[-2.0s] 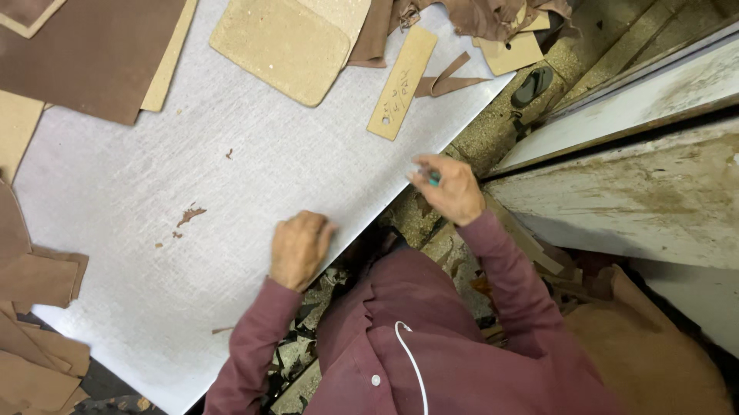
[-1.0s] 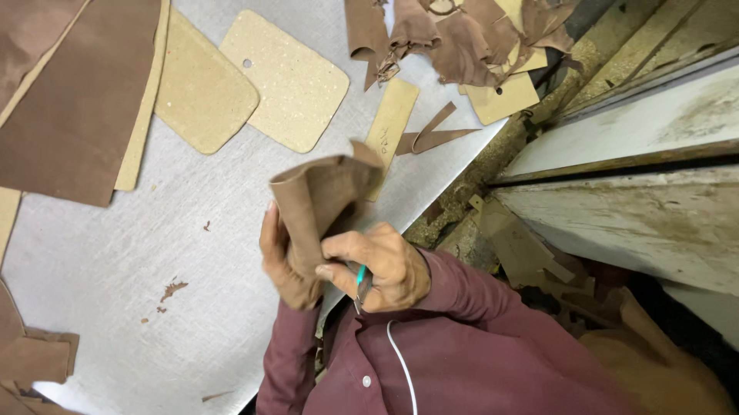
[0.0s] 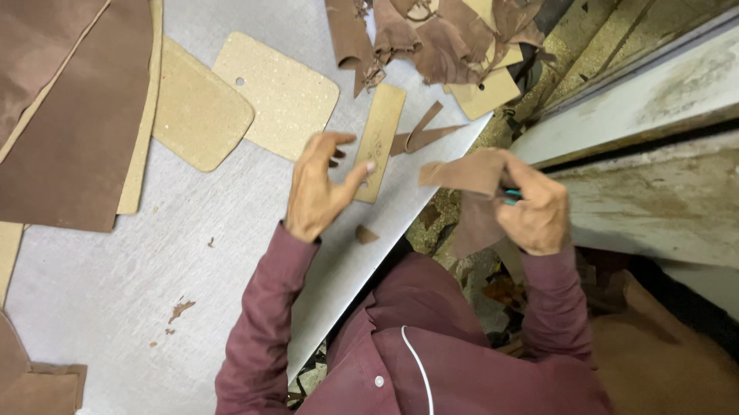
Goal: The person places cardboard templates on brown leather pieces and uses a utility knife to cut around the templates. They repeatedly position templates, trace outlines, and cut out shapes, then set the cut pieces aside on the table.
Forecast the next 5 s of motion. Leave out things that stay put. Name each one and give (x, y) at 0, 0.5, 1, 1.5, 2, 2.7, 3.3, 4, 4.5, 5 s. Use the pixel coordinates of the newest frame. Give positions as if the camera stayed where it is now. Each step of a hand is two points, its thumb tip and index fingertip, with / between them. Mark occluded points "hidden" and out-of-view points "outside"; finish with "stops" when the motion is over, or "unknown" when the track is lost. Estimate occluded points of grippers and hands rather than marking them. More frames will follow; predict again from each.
teal utility knife: (512, 195) (483, 24) (499, 58) (344, 265) (266, 243) (346, 282) (411, 280) hidden hidden (428, 258)
ragged brown leather piece: (350, 37) (298, 44) (234, 242) (182, 320) (184, 322) (248, 282) stops
folded brown leather piece: (473, 190) (452, 10) hidden hidden hidden hidden hidden hidden hidden (467, 44)
left hand: (371, 166)/(352, 139) (272, 66)/(281, 71) (212, 280)/(220, 263) (241, 378)/(218, 367) (240, 362)/(224, 353) (337, 283)/(281, 252) (372, 339)/(353, 314) (355, 368)/(350, 355) (356, 372)/(350, 358) (351, 349)/(349, 337)
right hand: (505, 176)/(498, 152) (486, 22)/outside (481, 69)/(473, 41) (326, 260)/(317, 238) (260, 251)/(259, 240) (340, 274)/(320, 254) (394, 275)/(394, 265) (378, 266)/(384, 260) (383, 270)/(390, 266) (411, 250)/(418, 237)

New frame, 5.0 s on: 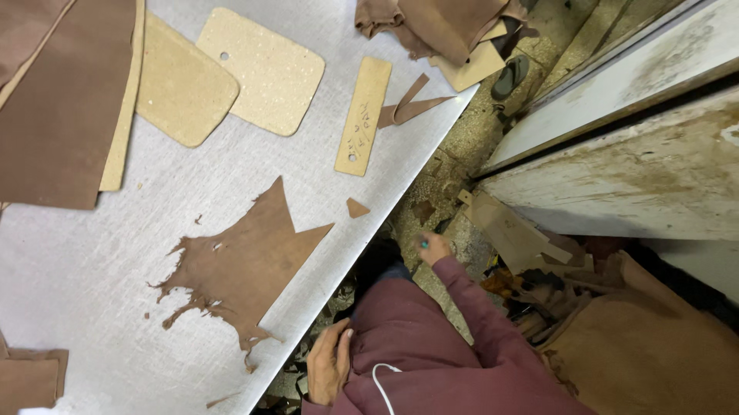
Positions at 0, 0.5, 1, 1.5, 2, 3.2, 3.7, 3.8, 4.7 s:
teal utility knife: (424, 243) (435, 31) (417, 130) (487, 21) (488, 89) (521, 20) (454, 161) (431, 177) (381, 233)
folded brown leather piece: (453, 23) (420, 1) (273, 155) outside outside outside hidden hidden hidden
small tapered cardboard template: hidden hidden hidden outside outside (478, 9) (398, 135) (385, 137) (322, 255)
squarish cardboard template with hole: (471, 66) (471, 66) (471, 66) (471, 66) (456, 76) (410, 75) stops
rounded cardboard template with handwriting: hidden hidden (438, 1) (438, 1) (435, 13) (396, 29) stops
long plain cardboard template: hidden hidden (399, 10) (399, 10) (376, 9) (357, 17) hidden hidden hidden
left hand: (347, 334)/(345, 322) (363, 239)/(343, 211) (294, 174)/(256, 158) (321, 43)/outside (434, 77)/(426, 22) (287, 246)/(220, 248) (337, 247)/(271, 231) (319, 268)/(249, 263) (345, 279)/(328, 270)
right hand: (406, 236)/(412, 223) (424, 18)/(428, 1) (402, 120)/(399, 102) (474, 19)/outside (467, 85)/(477, 69) (495, 17)/(502, 12) (429, 147)/(428, 138) (415, 152)/(411, 147) (362, 250)/(355, 245)

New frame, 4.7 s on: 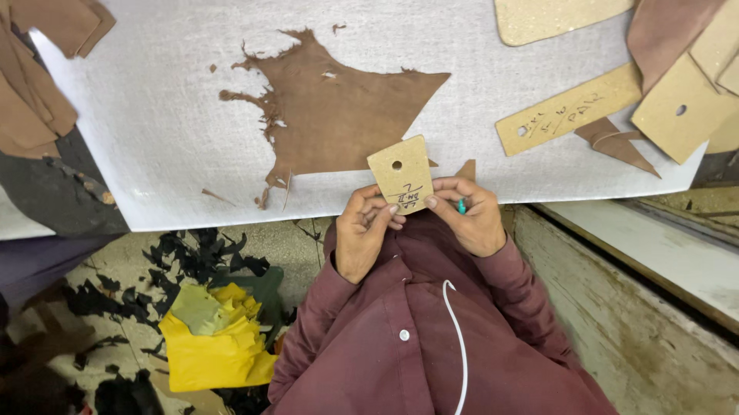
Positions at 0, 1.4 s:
teal utility knife: (461, 206) (399, 208)
small tapered cardboard template: (402, 175) (372, 131)
left hand: (393, 207)/(387, 183) (363, 173)/(359, 158)
right hand: (431, 201)/(429, 189) (387, 198)/(399, 159)

